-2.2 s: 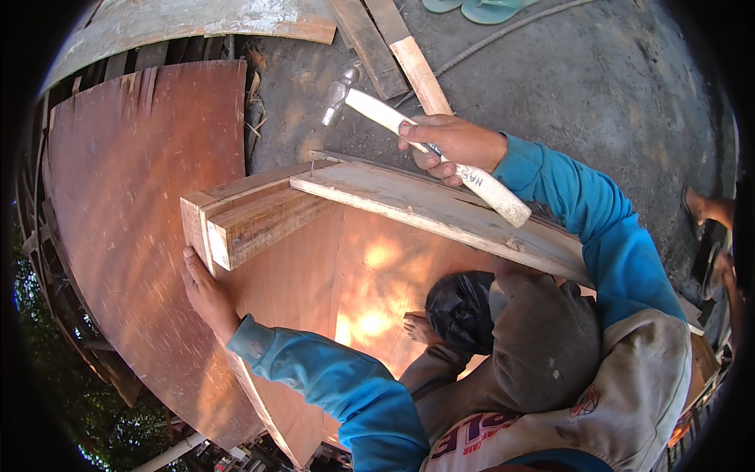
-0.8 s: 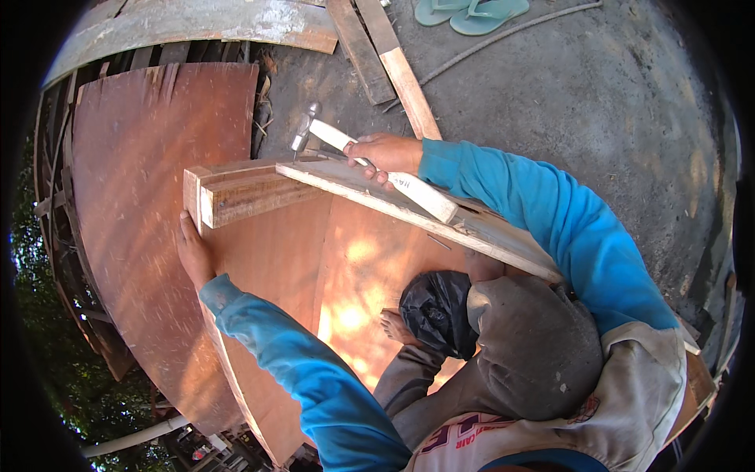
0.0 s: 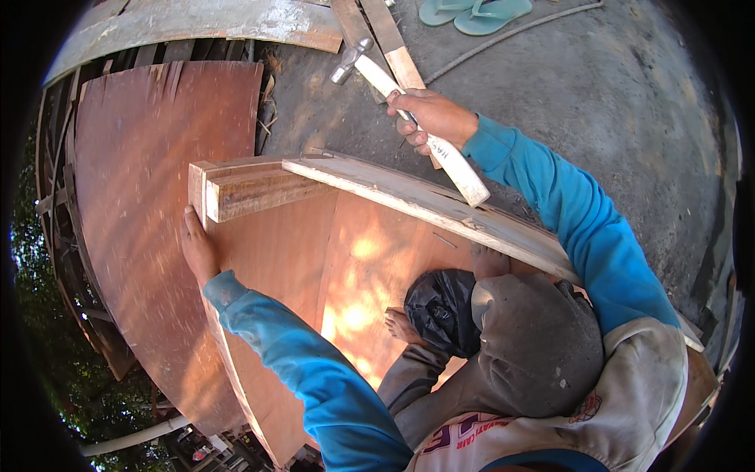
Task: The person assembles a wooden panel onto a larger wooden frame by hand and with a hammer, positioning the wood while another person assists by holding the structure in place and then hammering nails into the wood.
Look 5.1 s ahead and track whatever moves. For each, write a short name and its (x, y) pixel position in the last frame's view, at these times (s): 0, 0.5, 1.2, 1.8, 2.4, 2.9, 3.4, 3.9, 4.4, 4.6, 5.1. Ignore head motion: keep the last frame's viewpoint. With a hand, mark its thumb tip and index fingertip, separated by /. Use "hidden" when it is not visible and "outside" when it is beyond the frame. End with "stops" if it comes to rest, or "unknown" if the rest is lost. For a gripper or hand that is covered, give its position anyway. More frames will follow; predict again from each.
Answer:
ball-peen hammer with pale wooden handle: (405, 113) (383, 146) (371, 153) (380, 103) (451, 157) (430, 267) (497, 337) (527, 362) (535, 345) (535, 340) (517, 312)
left hand: (188, 207)/(193, 207) (188, 209)/(193, 209) (190, 208)/(195, 206) (190, 207)/(196, 207) (187, 206)/(206, 209) (199, 203)/(206, 203) (200, 195)/(211, 181) (190, 206)/(192, 198) (428, 316)/(432, 311) (434, 306)/(435, 303) (440, 301)/(439, 299)
right hand: (391, 102)/(391, 116) (365, 130)/(373, 143) (347, 136)/(358, 145) (355, 102)/(364, 120) (453, 188)/(454, 178) (446, 297)/(452, 275) (505, 368)/(509, 356) (529, 385)/(534, 375) (531, 372)/(537, 365) (529, 363)/(535, 359) (518, 336)/(528, 326)

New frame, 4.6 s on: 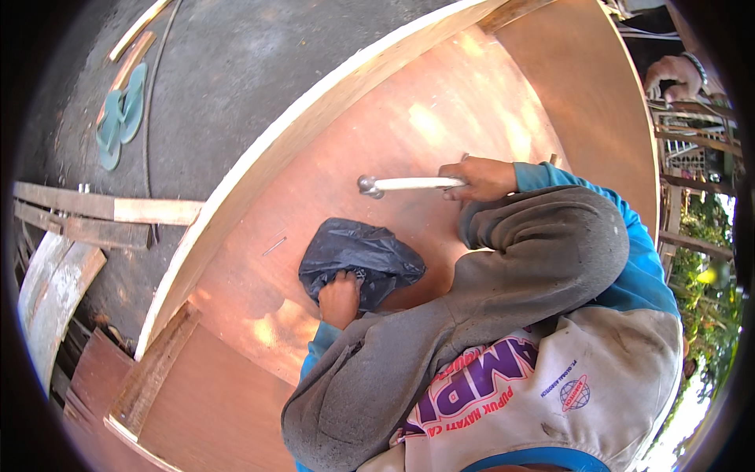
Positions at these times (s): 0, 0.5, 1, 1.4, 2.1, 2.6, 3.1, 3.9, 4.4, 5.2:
ball-peen hammer with pale wooden handle: (427, 183) (373, 194) (336, 225) (190, 279) (160, 224) (175, 261) (162, 258) (157, 249) (155, 232) (157, 245)
small steel nail: hidden hidden hidden (325, 298) (158, 315) (172, 317) (173, 316) (156, 314) stops
left hand: (355, 287)/(353, 284) (354, 278)/(353, 278) (363, 281)/(359, 282) (318, 308)/(316, 309) (150, 312)/(151, 314) (173, 326)/(171, 325) (176, 325)/(172, 325) (81, 359)/(82, 364) (103, 355)/(98, 357) (121, 334)/(103, 326)
right hand: (453, 197)/(452, 189) (404, 201)/(401, 186) (372, 240)/(370, 225) (230, 302)/(235, 280) (153, 241)/(163, 237) (157, 273)/(176, 275) (148, 274)/(170, 276) (142, 263)/(161, 264) (150, 230)/(161, 235) (146, 254)/(170, 256)

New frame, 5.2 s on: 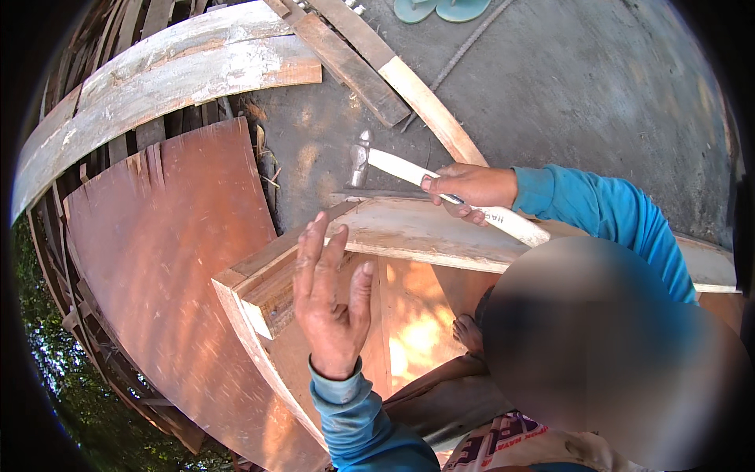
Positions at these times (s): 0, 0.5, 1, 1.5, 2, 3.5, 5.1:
ball-peen hammer with pale wooden handle: (439, 186) (427, 165) (427, 207) (427, 196) (431, 156) (637, 357) (603, 397)
black plastic bag of nails: (485, 307) (485, 307) (485, 307) (485, 307) (485, 307) (485, 307) (504, 296)
left hand: (356, 264)/(329, 232) (207, 285)/(227, 282) (208, 289)/(227, 288) (210, 292)/(229, 290) (210, 291)/(229, 288) (239, 278)/(215, 254) (487, 305)/(510, 277)
right hand: (423, 184)/(441, 205) (407, 169)/(423, 188) (403, 185)/(422, 204) (403, 186)/(421, 203) (408, 145)/(424, 164) (630, 314)/(615, 315) (596, 404)/(602, 403)

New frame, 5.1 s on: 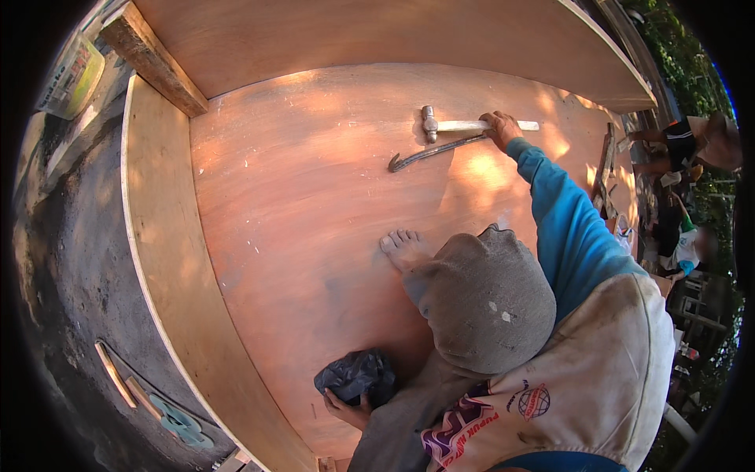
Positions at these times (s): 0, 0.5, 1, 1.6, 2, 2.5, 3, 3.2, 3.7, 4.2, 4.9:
ball-peen hammer with pale wooden handle: (472, 125) (484, 135) (474, 130) (461, 122) (470, 120) (470, 120) (470, 120) (470, 120) (470, 120) (468, 126) (195, 34)
black plastic bag of nails: (356, 378) (341, 378) (303, 243) (299, 206) stops
small steel nail: hidden hidden hidden hidden hidden hidden hidden (314, 140) (352, 101) (123, 117) (147, 95)
left hand: (366, 393)/(332, 390) (308, 380)/(306, 369) (288, 204)/(296, 185) (131, 153)/(118, 153) (136, 159)/(140, 161) (143, 158)/(146, 151) (130, 170)/(127, 163) (161, 138)/(148, 120) (341, 92)/(342, 89) (113, 116)/(115, 117) (141, 95)/(148, 93)
right hand: (485, 132)/(481, 120) (446, 131)/(449, 112) (439, 136)/(437, 117) (430, 129)/(425, 116) (314, 217)/(302, 219) (328, 208)/(320, 204) (299, 205)/(300, 201) (304, 156)/(303, 157) (371, 106)/(365, 107) (464, 140)/(457, 123) (204, 39)/(215, 30)

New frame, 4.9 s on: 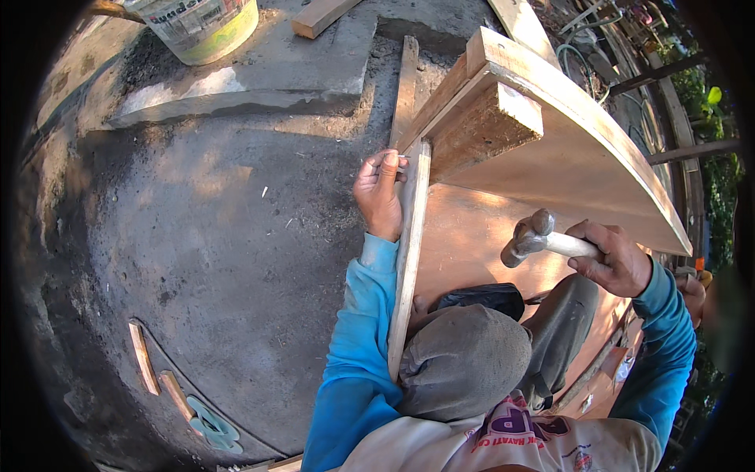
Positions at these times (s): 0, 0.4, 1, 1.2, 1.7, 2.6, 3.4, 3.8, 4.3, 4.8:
ball-peen hammer with pale wooden handle: (572, 245) (471, 118) (445, 112) (407, 130) (398, 126) (437, 61) (536, 192) (500, 216) (483, 212) (475, 193)
small steel nail: (401, 158) (407, 156) (393, 169) (398, 172) (394, 168) hidden hidden hidden hidden (389, 177)
left hand: (396, 154)/(397, 151) (405, 150)/(408, 147) (386, 167)/(390, 165) (392, 170)/(395, 168) (393, 168)/(398, 167) (362, 189)/(364, 185) (371, 198)/(375, 197) (371, 198)/(374, 198) (379, 196)/(381, 196) (387, 175)/(388, 174)
right hand: (578, 264)/(575, 244) (510, 144)/(507, 113) (465, 129)/(455, 95) (424, 136)/(411, 113) (398, 133)/(385, 120) (343, 156)/(335, 147) (521, 233)/(530, 203) (498, 237)/(505, 221) (495, 236)/(503, 220) (504, 223)/(514, 207)

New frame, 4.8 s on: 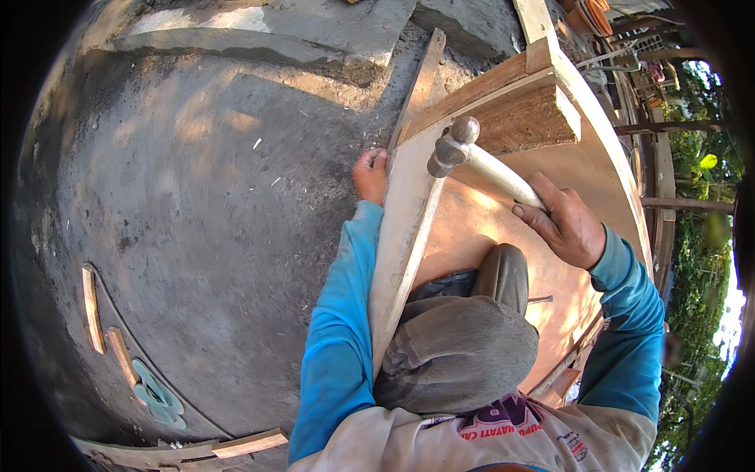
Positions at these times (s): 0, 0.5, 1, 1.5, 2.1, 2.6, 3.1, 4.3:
ball-peen hammer with pale wooden handle: (501, 177) (422, 139) (491, 196) (547, 200) (486, 196) (509, 186) (428, 121) (398, 119)
small steel nail: (386, 156) (383, 159) (380, 161) (387, 157) (522, 211) (386, 168) (393, 152) (397, 150)
left hand: (384, 153)/(385, 152) (385, 155)/(383, 151) (378, 156)/(378, 156) (384, 155)/(384, 155) (504, 202)/(505, 190) (379, 163)/(382, 163) (391, 150)/(393, 149) (394, 148)/(396, 150)
right hand: (521, 212)/(531, 199) (428, 151)/(424, 128) (501, 227)/(508, 207) (524, 227)/(533, 207) (502, 233)/(511, 216) (521, 220)/(523, 204) (430, 132)/(427, 114) (403, 121)/(385, 114)

